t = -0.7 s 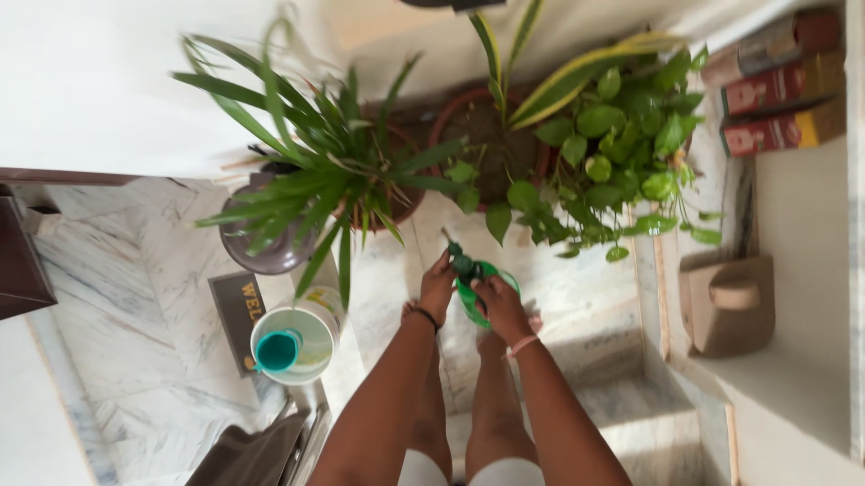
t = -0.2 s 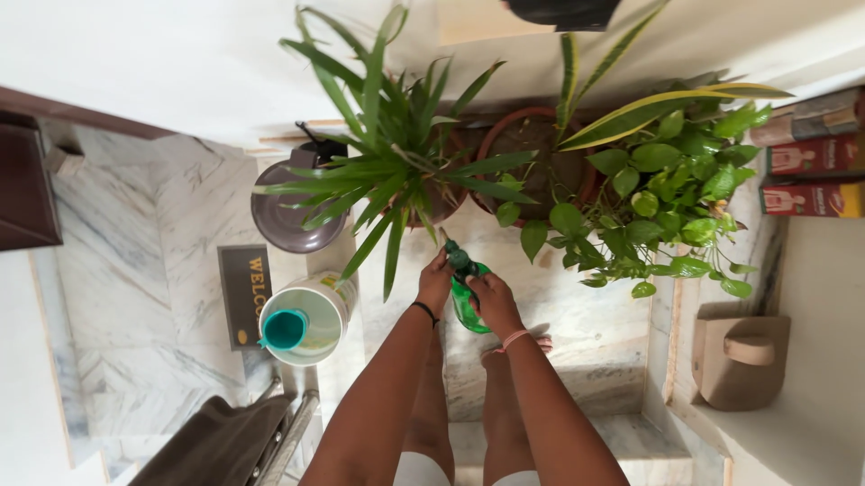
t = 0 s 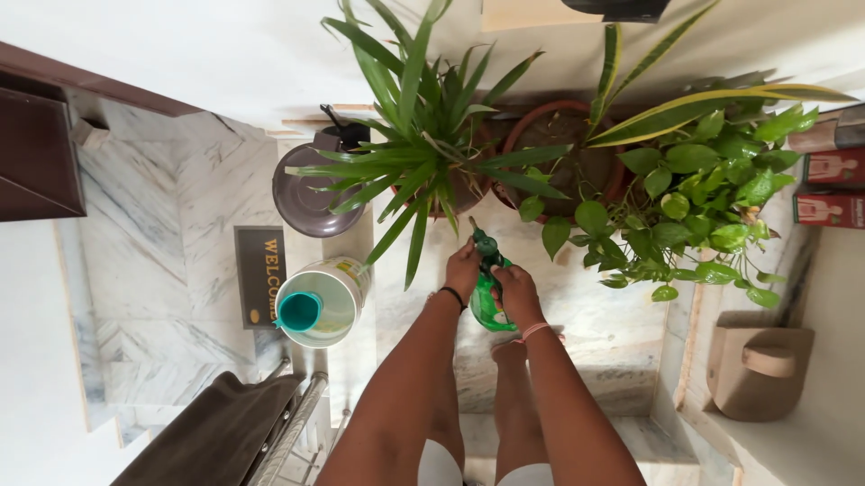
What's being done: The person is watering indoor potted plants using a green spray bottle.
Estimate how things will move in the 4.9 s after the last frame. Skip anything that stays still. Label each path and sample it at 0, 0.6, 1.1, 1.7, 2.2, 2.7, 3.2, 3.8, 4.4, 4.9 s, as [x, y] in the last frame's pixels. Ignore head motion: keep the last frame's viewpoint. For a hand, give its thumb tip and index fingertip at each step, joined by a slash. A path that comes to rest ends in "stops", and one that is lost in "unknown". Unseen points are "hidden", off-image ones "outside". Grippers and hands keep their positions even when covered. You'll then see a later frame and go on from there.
green spray bottle: [492, 285] [496, 285] [500, 284] [517, 269] [513, 260] [491, 259] [490, 287] [491, 285] stops
left hand: [480, 250]/[476, 235] [483, 250]/[483, 238] [487, 246]/[486, 235] [502, 244]/[496, 228] [484, 235]/[484, 224] [458, 216]/[467, 221] [474, 229]/[479, 240] [479, 234]/[482, 250] [485, 227]/[490, 243] [482, 232]/[479, 257]
right hand: [492, 266]/[494, 280] [495, 264]/[499, 280] [499, 261]/[502, 276] [516, 256]/[524, 273] [514, 255]/[524, 273] [493, 254]/[502, 274] [493, 268]/[496, 285] [495, 273]/[498, 290] [499, 264]/[500, 280] [496, 267]/[497, 282]

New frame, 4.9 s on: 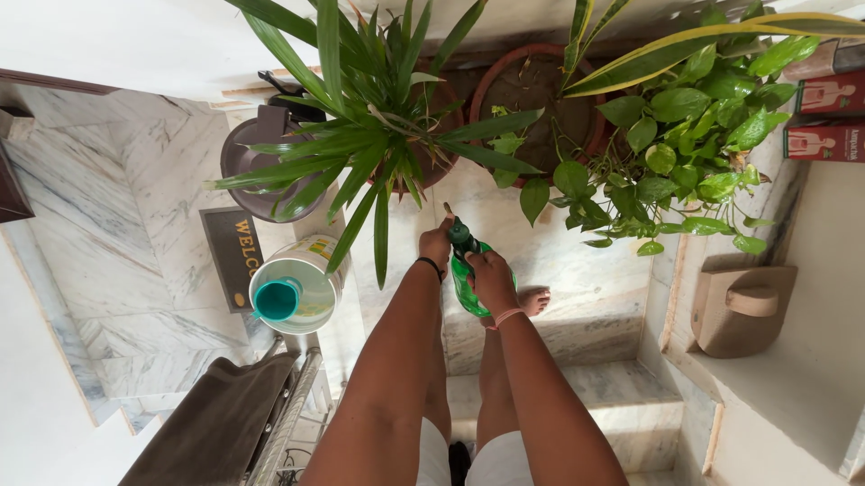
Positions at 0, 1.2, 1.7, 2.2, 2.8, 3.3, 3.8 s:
green spray bottle: [472, 269] [473, 255] [463, 251] [462, 252] [468, 253] [483, 247] [480, 238]
left hand: [451, 212]/[451, 239] [450, 204]/[465, 217] [440, 204]/[452, 215] [440, 204]/[452, 208] [445, 202]/[458, 206] [445, 212]/[460, 210] [426, 200]/[449, 202]
right hand: [469, 253]/[471, 268] [470, 245]/[473, 262] [462, 254]/[456, 269] [462, 249]/[460, 267] [469, 244]/[467, 267] [479, 243]/[474, 257] [466, 245]/[465, 249]

